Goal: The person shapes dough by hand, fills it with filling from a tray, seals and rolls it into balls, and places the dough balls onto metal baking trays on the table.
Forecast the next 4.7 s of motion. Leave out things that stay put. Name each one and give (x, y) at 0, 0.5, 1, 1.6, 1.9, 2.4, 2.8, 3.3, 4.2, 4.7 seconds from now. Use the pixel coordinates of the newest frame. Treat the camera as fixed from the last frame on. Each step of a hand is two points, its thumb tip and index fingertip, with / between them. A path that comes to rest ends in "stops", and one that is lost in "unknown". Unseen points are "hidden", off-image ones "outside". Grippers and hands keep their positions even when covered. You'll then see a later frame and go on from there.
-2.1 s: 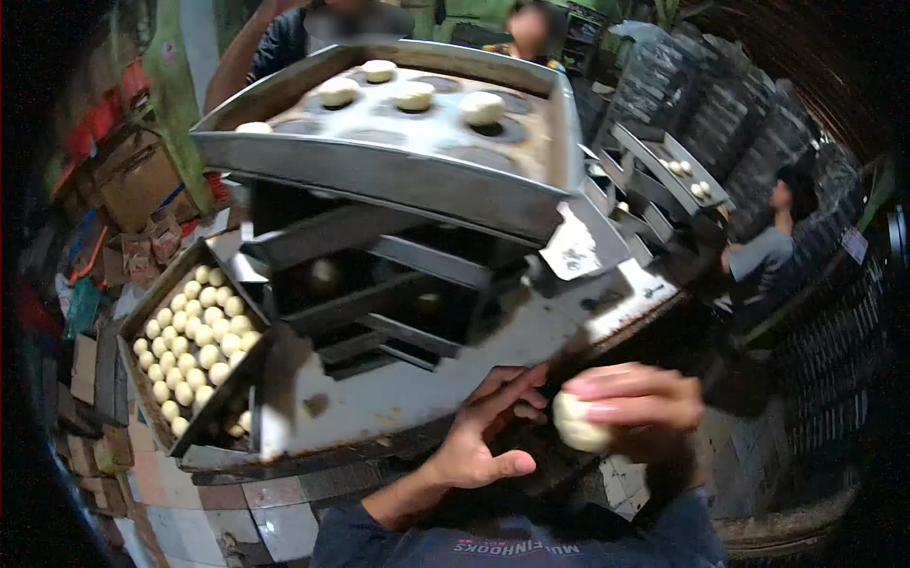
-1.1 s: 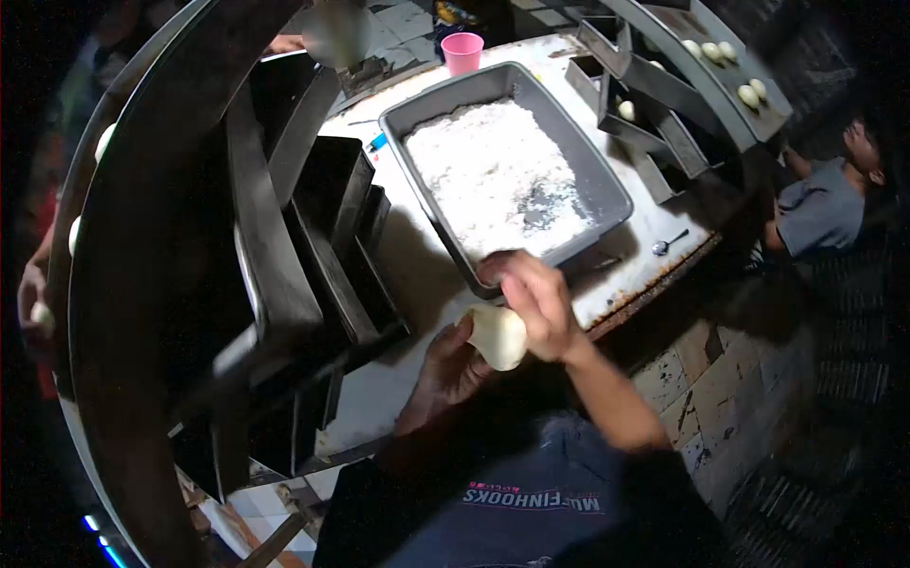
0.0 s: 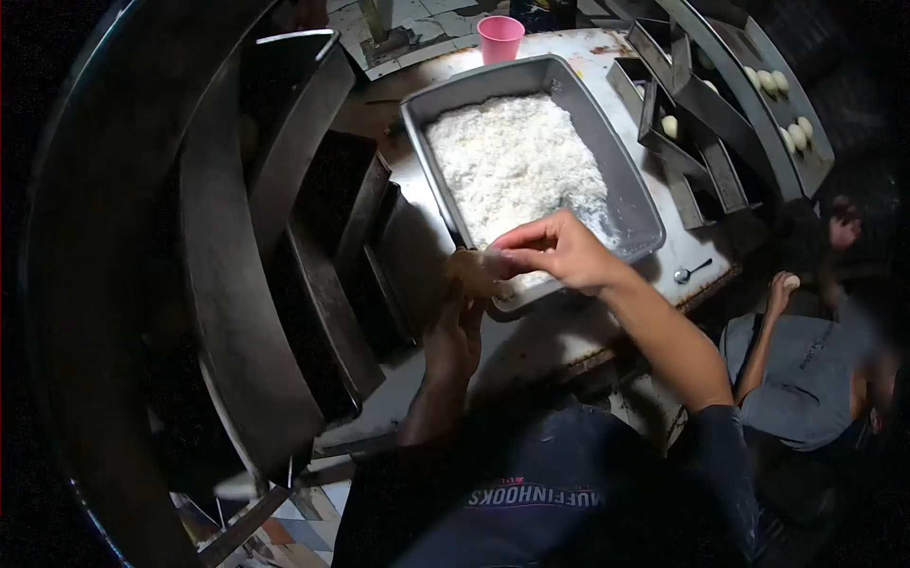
pale dough ball: (471, 273) (476, 371) (452, 553) outside outside outside (251, 559) (128, 514) hidden hidden
pale dough ball: hidden hidden hidden hidden hidden hidden hidden hidden (178, 442) outside
left hand: (461, 295)/(454, 267) (458, 372)/(465, 343) (481, 552)/(419, 534) outside outside outside (301, 527)/(297, 523) outside (185, 440)/(174, 436) outside/(423, 559)
right hand: (504, 256)/(493, 249) (524, 395)/(510, 363) (469, 564)/(472, 564) outside outside outside outside (152, 558)/(109, 475) outside/(216, 564) outside

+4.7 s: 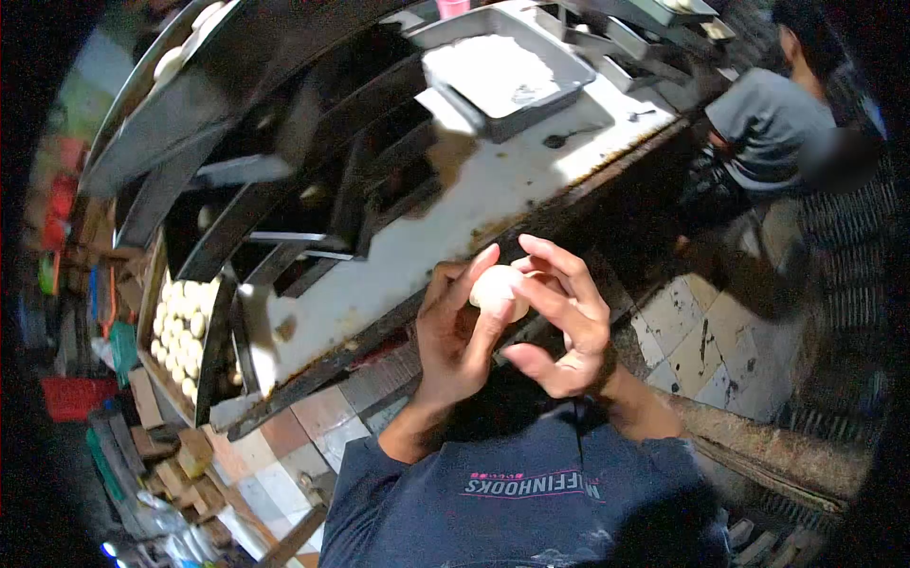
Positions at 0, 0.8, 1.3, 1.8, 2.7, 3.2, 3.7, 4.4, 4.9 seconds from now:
pale dough ball: (499, 291) (524, 110) (462, 97) (473, 81) (551, 179) (372, 421) (226, 484) (290, 262) outside
left hand: (508, 300)/(490, 248) (500, 99)/(516, 103) (469, 99)/(450, 87) (460, 80)/(461, 78) (576, 212)/(527, 165) (410, 423)/(362, 410) (226, 517)/(241, 493) (345, 226)/(338, 229) (311, 225)/(269, 190)
right hand: (507, 344)/(513, 276) (523, 67)/(517, 83) (481, 76)/(479, 77) (482, 59)/(474, 55) (570, 192)/(570, 166) (398, 414)/(379, 395) (249, 487)/(229, 476) (248, 286)/(198, 294) outside

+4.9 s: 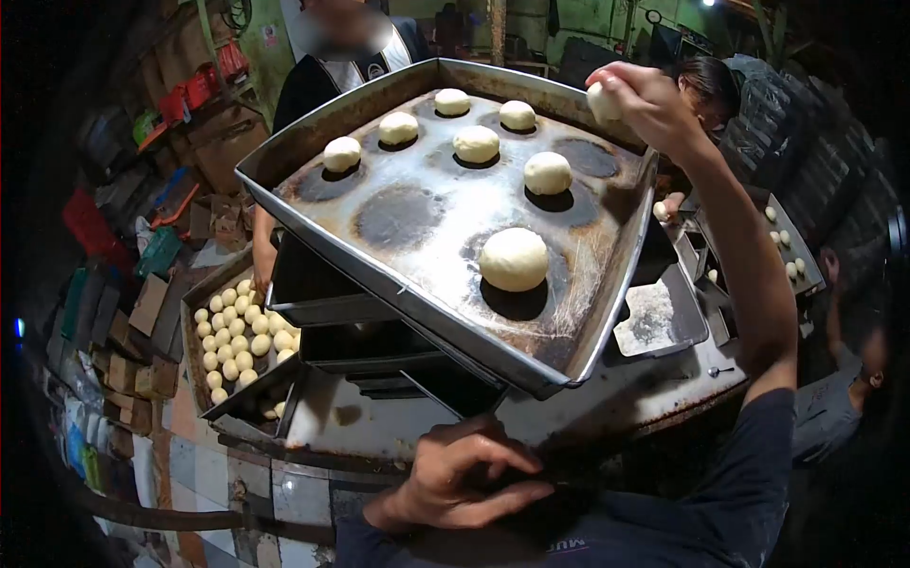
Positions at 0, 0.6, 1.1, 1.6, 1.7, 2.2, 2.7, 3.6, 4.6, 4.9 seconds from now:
pale dough ball: hidden (278, 367) (301, 392) (569, 510) (601, 523) (614, 410) (593, 378) (602, 341) (527, 515) (431, 521)

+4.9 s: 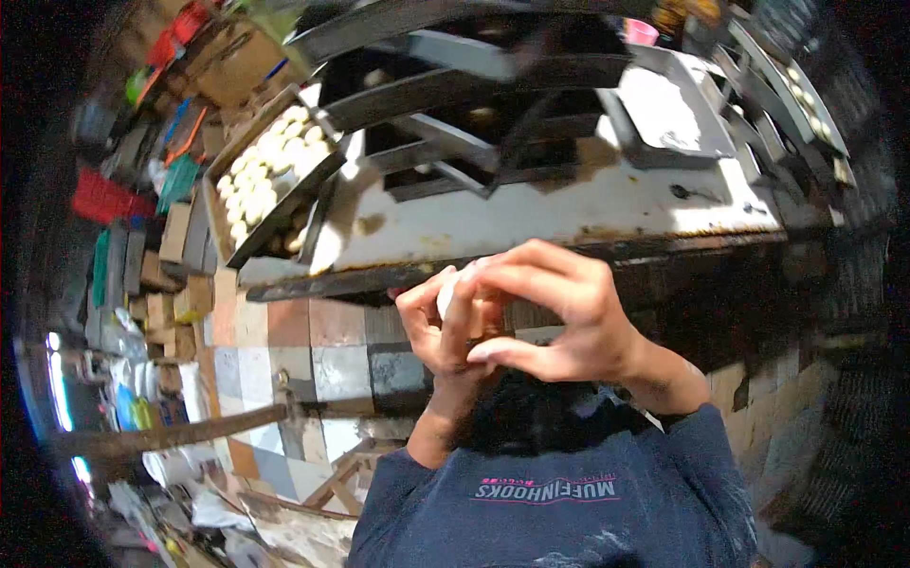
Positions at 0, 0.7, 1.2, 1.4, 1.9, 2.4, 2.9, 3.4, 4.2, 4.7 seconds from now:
pale dough ball: (455, 297) (342, 295) (483, 145) outside outside outside outside outside outside hidden
left hand: (503, 304)/(466, 269) (325, 287)/(280, 199) (531, 85)/(528, 77) (541, 65)/(518, 0) (427, 146)/(404, 105) (220, 510)/(219, 527) unknown
right hand: (490, 319)/(490, 280) (308, 271)/(298, 246) (471, 57)/(426, 40) unknown

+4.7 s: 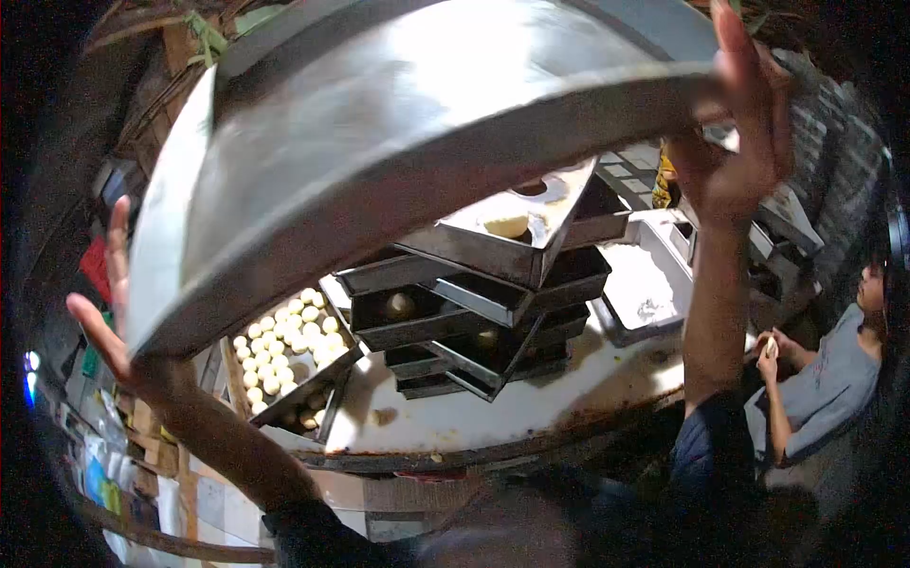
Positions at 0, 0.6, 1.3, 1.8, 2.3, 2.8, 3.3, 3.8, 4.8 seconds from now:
metal baking tray: (412, 128) (463, 150) (466, 176) (388, 136) stops
pale dough ball: hidden hidden hidden hidden (312, 370) (535, 428) (707, 403) (665, 313) (624, 300)
left hand: (64, 295)/(120, 195) (265, 182)/(288, 141) (280, 216)/(269, 198) (328, 351)/(319, 358) (319, 347)/(311, 363) (500, 433)/(502, 403) (696, 414)/(693, 391) (661, 314)/(666, 319) (616, 299)/(610, 291)
right hand: (660, 88)/(715, 25) (653, 168)/(662, 126) (628, 176)/(633, 132) (430, 401)/(438, 377) (468, 453)/(463, 445) (612, 470)/(612, 458) (721, 405)/(721, 383) (683, 292)/(672, 294) (637, 301)/(631, 300)

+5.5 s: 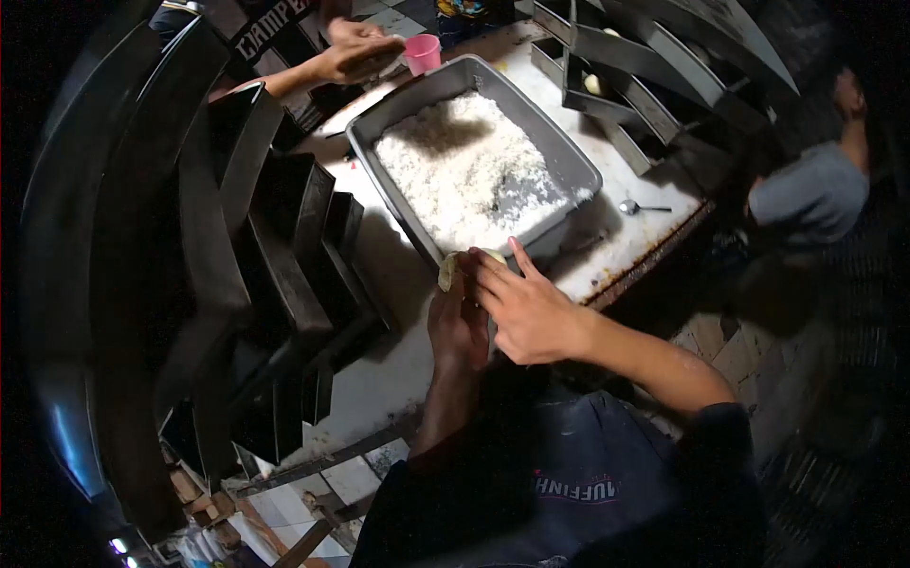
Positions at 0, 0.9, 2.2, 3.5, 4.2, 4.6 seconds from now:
pale dough ball: (466, 268) outside (239, 544) hidden hidden hidden
pale dough ball: hidden hidden hidden hidden (313, 527) outside
left hand: (450, 270)/(461, 252) outside/(337, 543) (238, 519)/(232, 514) unknown
right hand: (498, 315)/(476, 274) outside (237, 553)/(215, 549) unknown

